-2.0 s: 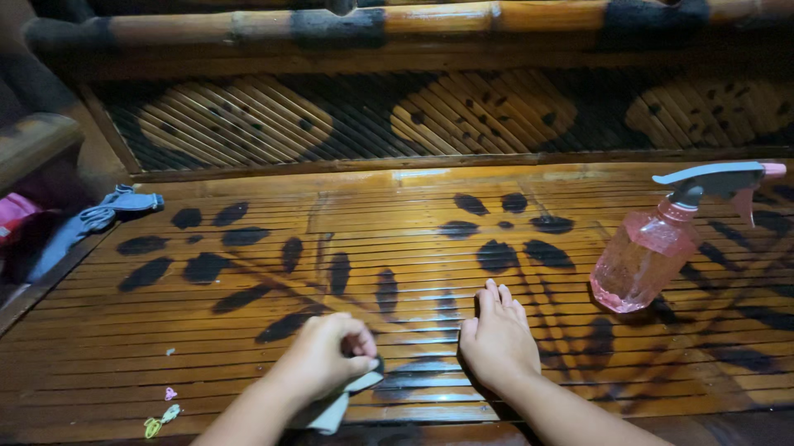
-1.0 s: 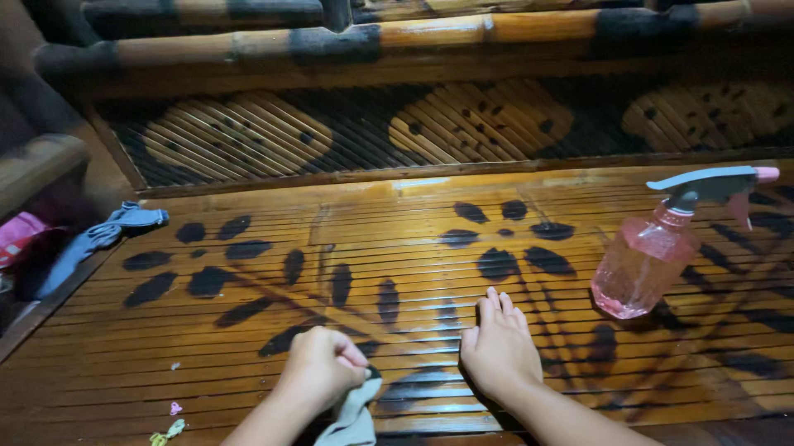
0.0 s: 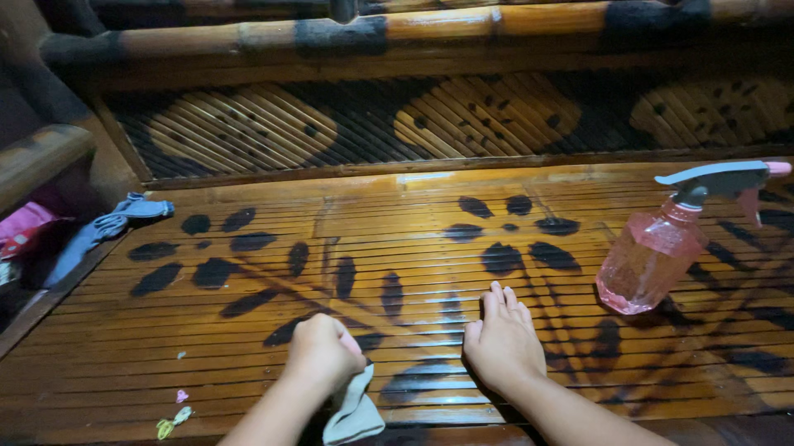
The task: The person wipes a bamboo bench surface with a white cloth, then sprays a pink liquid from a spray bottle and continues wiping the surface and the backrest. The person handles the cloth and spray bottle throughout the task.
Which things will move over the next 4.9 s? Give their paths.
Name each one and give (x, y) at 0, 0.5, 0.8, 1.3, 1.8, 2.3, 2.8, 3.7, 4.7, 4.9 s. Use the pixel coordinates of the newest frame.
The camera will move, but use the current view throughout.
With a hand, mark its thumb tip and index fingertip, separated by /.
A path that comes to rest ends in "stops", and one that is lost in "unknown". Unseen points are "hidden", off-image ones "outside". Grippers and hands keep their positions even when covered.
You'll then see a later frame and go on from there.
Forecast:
white cloth with a black patch: (355, 409) (398, 411) (398, 414) (410, 412) (386, 415) (366, 407) (383, 396) (400, 381) (389, 389) (390, 390)
left hand: (359, 360)/(353, 360) (417, 369)/(412, 363) (411, 369)/(410, 366) (411, 352)/(411, 357) (369, 381)/(366, 377) (353, 367)/(342, 353) (390, 402)/(385, 374) (394, 390)/(392, 382) (381, 394)/(383, 383) (386, 397)/(387, 384)

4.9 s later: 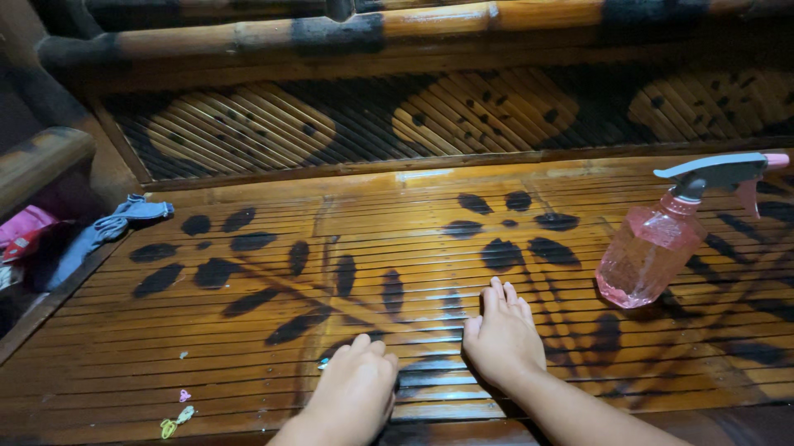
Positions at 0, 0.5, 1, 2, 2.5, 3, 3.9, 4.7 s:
white cloth with a black patch: (390, 384) (392, 386) (409, 379) (405, 380) (404, 380) (354, 396) (384, 404) (377, 389)
left hand: (386, 391)/(387, 379) (379, 392)/(382, 378) (406, 390)/(399, 378) (395, 389)/(396, 380) (400, 398)/(399, 381) (425, 393)/(423, 386) (376, 397)/(376, 392) (452, 404)/(451, 400)

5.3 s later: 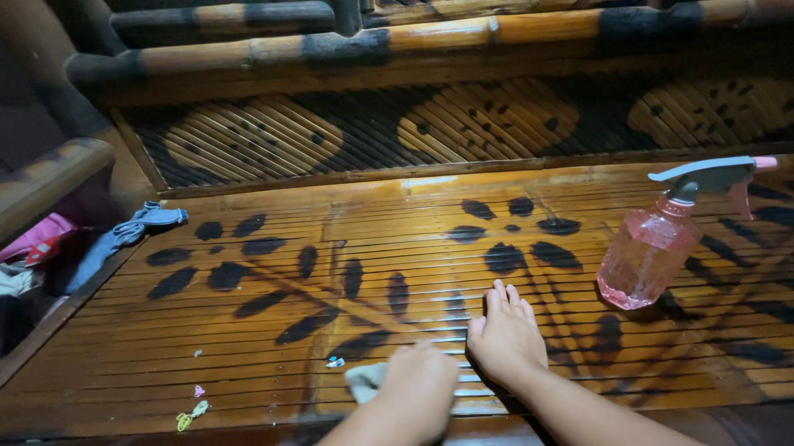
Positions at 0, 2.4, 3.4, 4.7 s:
white cloth with a black patch: (367, 383) hidden (527, 97) (509, 27)
left hand: (443, 391)/(441, 388) (391, 349)/(384, 347) (381, 112)/(377, 107) (351, 97)/(355, 50)
right hand: (479, 320)/(491, 297) (492, 335)/(503, 295) (547, 79)/(545, 91) (470, 30)/(512, 18)

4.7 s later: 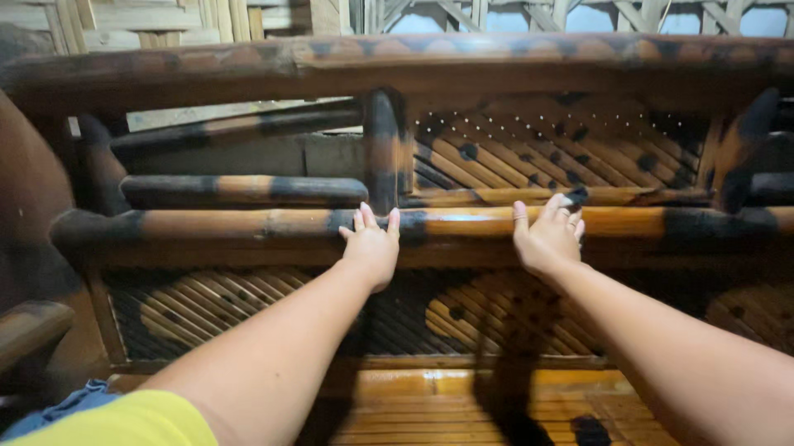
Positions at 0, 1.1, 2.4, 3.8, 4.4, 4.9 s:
white cloth with a black patch: (572, 201) (536, 195) (534, 304) (569, 297) (533, 290) (565, 365)
left hand: (381, 260)/(391, 209) (416, 334)/(401, 281) outside/(378, 417) outside/(378, 425) stops
right hand: (526, 200)/(573, 190) (491, 222)/(525, 192) (496, 291)/(530, 286) (513, 271)/(543, 274) (521, 262)/(522, 269) (583, 304)/(573, 331)

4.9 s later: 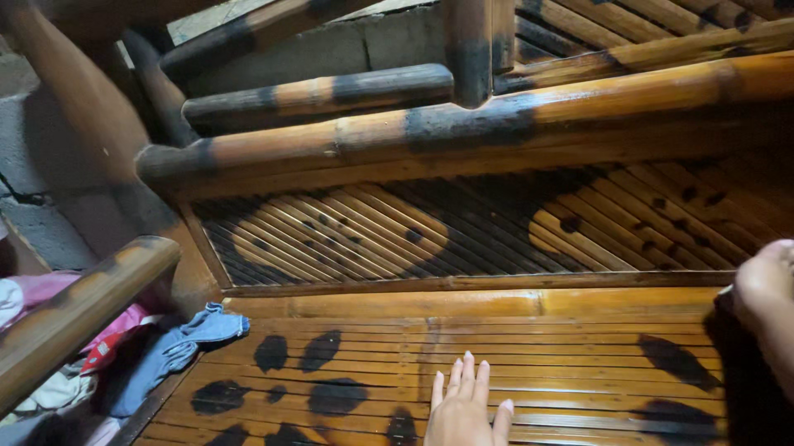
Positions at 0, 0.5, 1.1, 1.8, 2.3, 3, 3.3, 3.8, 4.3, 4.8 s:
white cloth with a black patch: (727, 295) (762, 204) outside (719, 294) (626, 292) (624, 262) (592, 250) (583, 238) (620, 270) (540, 232)
right hand: (770, 214)/(745, 250) (735, 163)/(727, 175) (739, 253)/(728, 270) (684, 260)/(679, 286) (582, 272)/(609, 282) (566, 273)/(587, 271) (535, 254)/(572, 233) (549, 208)/(579, 218) (559, 238)/(619, 243) (491, 255)/(522, 218)

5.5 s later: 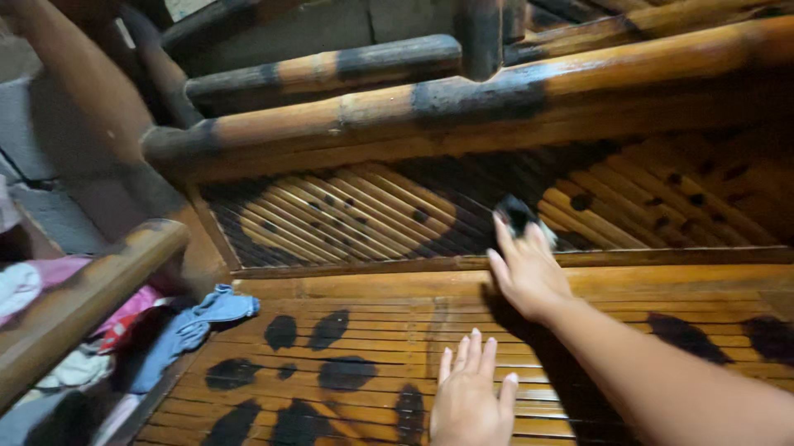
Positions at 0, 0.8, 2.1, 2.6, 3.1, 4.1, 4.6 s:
white cloth with a black patch: (524, 221) (514, 230) (593, 272) (522, 278) (535, 300) (481, 238) (409, 186)
left hand: (511, 378)/(486, 338) (509, 369)/(484, 333) (510, 369)/(485, 334) (505, 369)/(482, 333) (501, 365)/(477, 328) (467, 222)/(464, 221) (398, 183)/(395, 180)
right hand: (493, 255)/(506, 215) (505, 267)/(487, 235) (541, 278)/(555, 250) (538, 300)/(533, 262) (581, 325)/(616, 293) (580, 335)/(617, 303) (583, 336)/(620, 304)

